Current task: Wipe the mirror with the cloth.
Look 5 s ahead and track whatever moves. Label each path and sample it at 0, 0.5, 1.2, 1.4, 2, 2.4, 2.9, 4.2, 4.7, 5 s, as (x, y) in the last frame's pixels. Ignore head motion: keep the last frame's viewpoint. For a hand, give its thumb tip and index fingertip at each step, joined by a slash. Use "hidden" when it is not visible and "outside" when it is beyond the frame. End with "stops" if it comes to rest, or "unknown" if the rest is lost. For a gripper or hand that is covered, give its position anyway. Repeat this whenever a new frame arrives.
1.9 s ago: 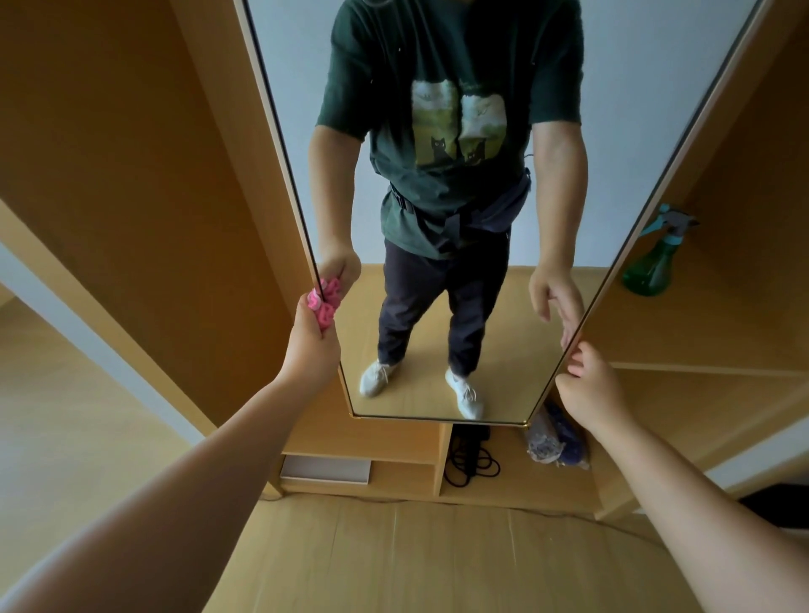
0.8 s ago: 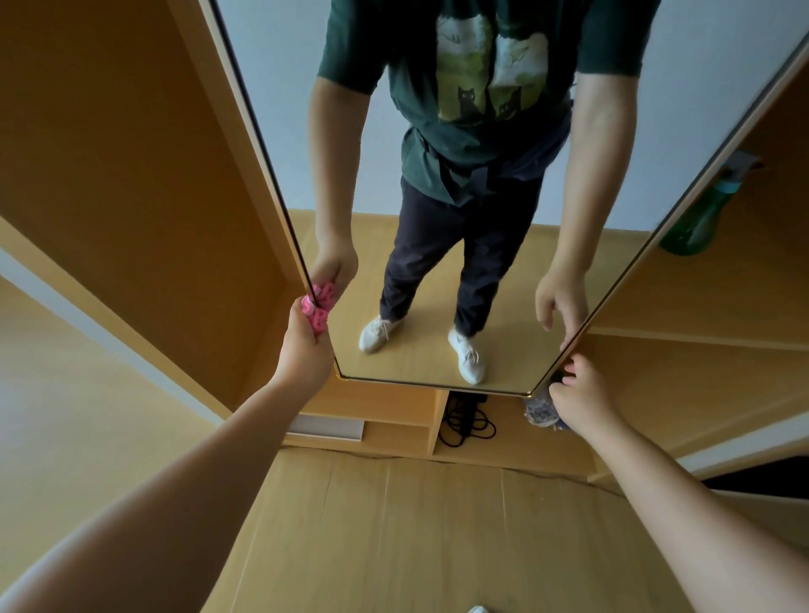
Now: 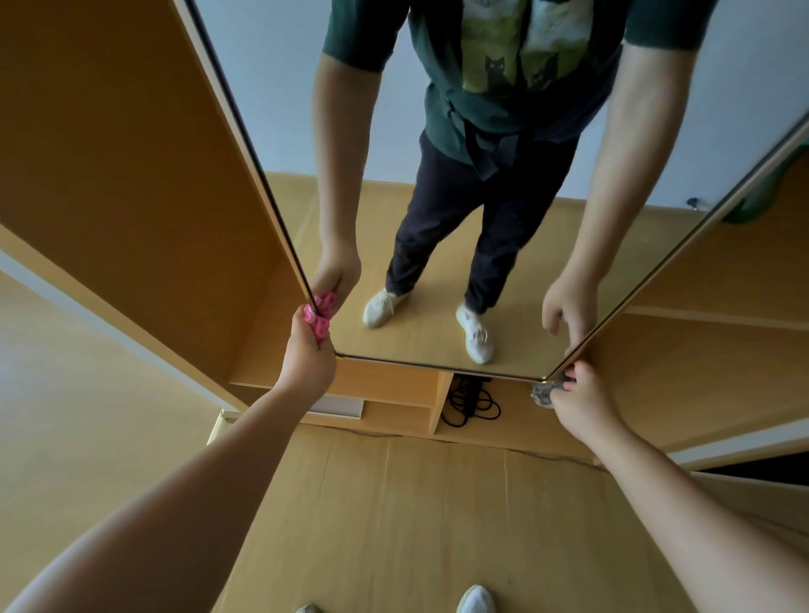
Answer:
pink cloth: (316, 322) (326, 343) (351, 373) (369, 374) (409, 376) (443, 380) (493, 386) (451, 212) hidden hidden
full-length framed mirror: (468, 158) (463, 171) (465, 176) (464, 179) (463, 170) (466, 172) (477, 169) hidden hidden hidden
left hand: (321, 332)/(314, 300) (332, 347)/(324, 323) (348, 367)/(346, 358) (370, 372)/(367, 357) (410, 384)/(406, 370) (446, 405)/(442, 377) (496, 408)/(490, 382) (441, 216)/(460, 165) unknown
right hand: (555, 393)/(562, 360) (551, 398)/(555, 371) (545, 397)/(552, 371) (542, 395)/(550, 371) (544, 394)/(549, 367) (545, 401)/(550, 362) (558, 407)/(556, 362) (462, 183)/(487, 153) unknown

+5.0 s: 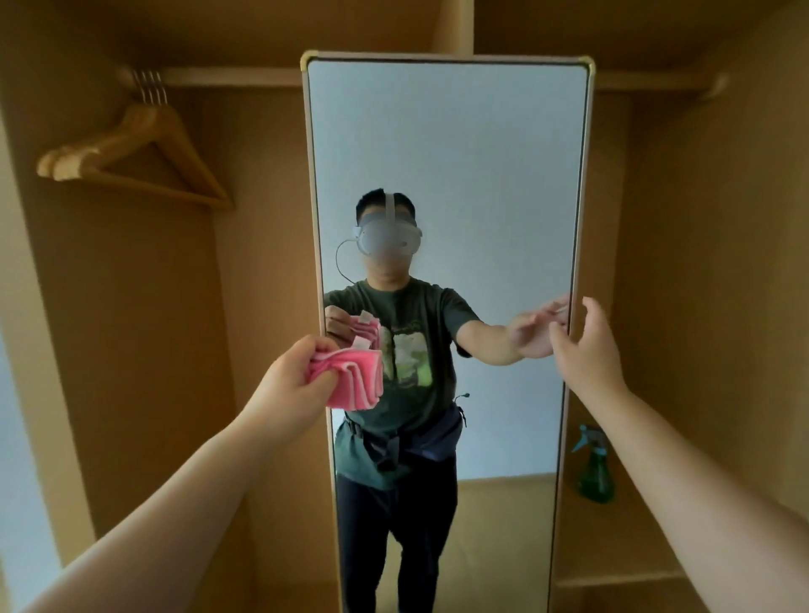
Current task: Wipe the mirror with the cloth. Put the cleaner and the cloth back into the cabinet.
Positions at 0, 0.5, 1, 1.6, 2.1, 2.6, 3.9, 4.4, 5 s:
pink cloth: (348, 378) (315, 369) (331, 374) (327, 369) (323, 365) (310, 362) (375, 400) (623, 507) (610, 473)
full-length framed mirror: (447, 354) (453, 352) (447, 352) (422, 338) (421, 334) (419, 337) (434, 399) stops
left hand: (339, 365)/(343, 357) (307, 357)/(308, 349) (322, 362)/(326, 352) (313, 357)/(322, 351) (308, 352)/(316, 346) (300, 352)/(304, 343) (368, 387)/(370, 381) (617, 503)/(621, 483) (613, 477)/(610, 451)
right hand: (554, 319)/(583, 295) (547, 325)/(565, 323) (540, 354)/(583, 310) (439, 379)/(478, 324) (419, 373)/(457, 313) (415, 354)/(446, 302) (456, 393)/(458, 349) (636, 513)/(622, 480) (628, 482)/(617, 466)

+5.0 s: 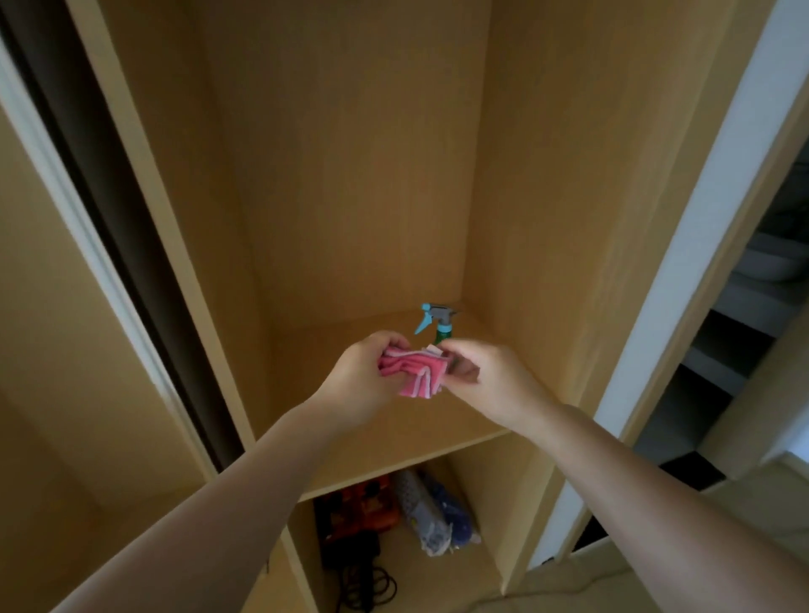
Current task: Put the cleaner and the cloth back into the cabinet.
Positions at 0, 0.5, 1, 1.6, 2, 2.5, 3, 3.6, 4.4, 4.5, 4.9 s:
pink cloth: (416, 370) (401, 336) (396, 341) (387, 362) (252, 483) outside outside outside outside outside outside
green spray bottle: (440, 329) (440, 329) (444, 336) (436, 323) (391, 400) outside outside outside outside outside outside
left hand: (418, 376)/(415, 346) (399, 342)/(392, 320) (399, 348)/(384, 327) (387, 369)/(375, 342) (253, 500)/(233, 458) outside outside outside outside outside outside
right hand: (437, 377)/(427, 359) (448, 319)/(449, 288) (437, 315)/(439, 317) (422, 298)/(427, 299) (369, 335)/(357, 330) (28, 606)/outside (8, 572)/(1, 562) (49, 611)/(50, 605) outside outside outside

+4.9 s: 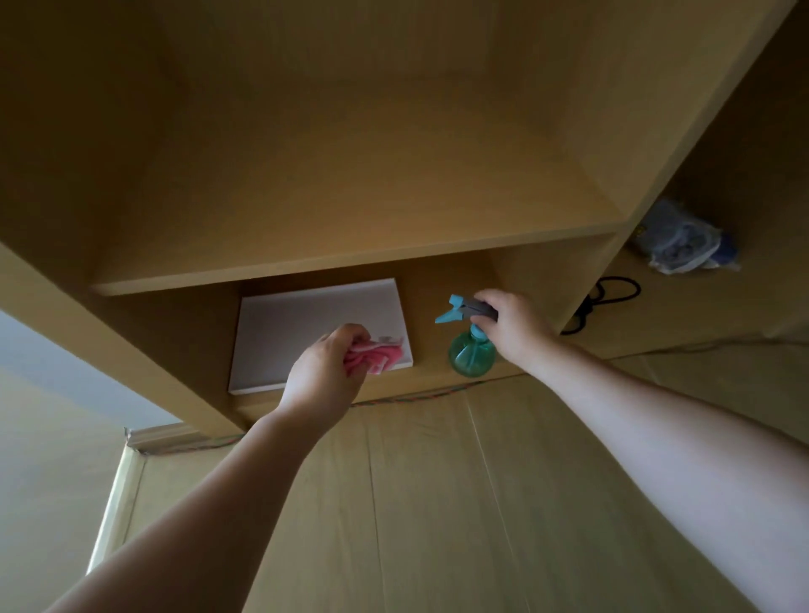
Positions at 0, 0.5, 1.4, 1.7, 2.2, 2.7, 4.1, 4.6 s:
pink cloth: (374, 355) (370, 356) (362, 361) (360, 361) (355, 361) (344, 369) (325, 343) (317, 343)
green spray bottle: (471, 340) (462, 330) (454, 304) stops
left hand: (365, 361)/(366, 338) (358, 361)/(361, 338) (354, 365)/(356, 342) (353, 372)/(344, 345) (323, 359)/(321, 355) (316, 379)/(314, 364) (285, 353)/(298, 331) (289, 379)/(297, 352)
right hand: (474, 315)/(469, 310) (467, 303)/(461, 293) (461, 352)/(449, 320) (375, 339)/(366, 327) (364, 357)/(363, 356) (366, 341)/(361, 358) (357, 336)/(346, 314) (353, 360)/(343, 339)

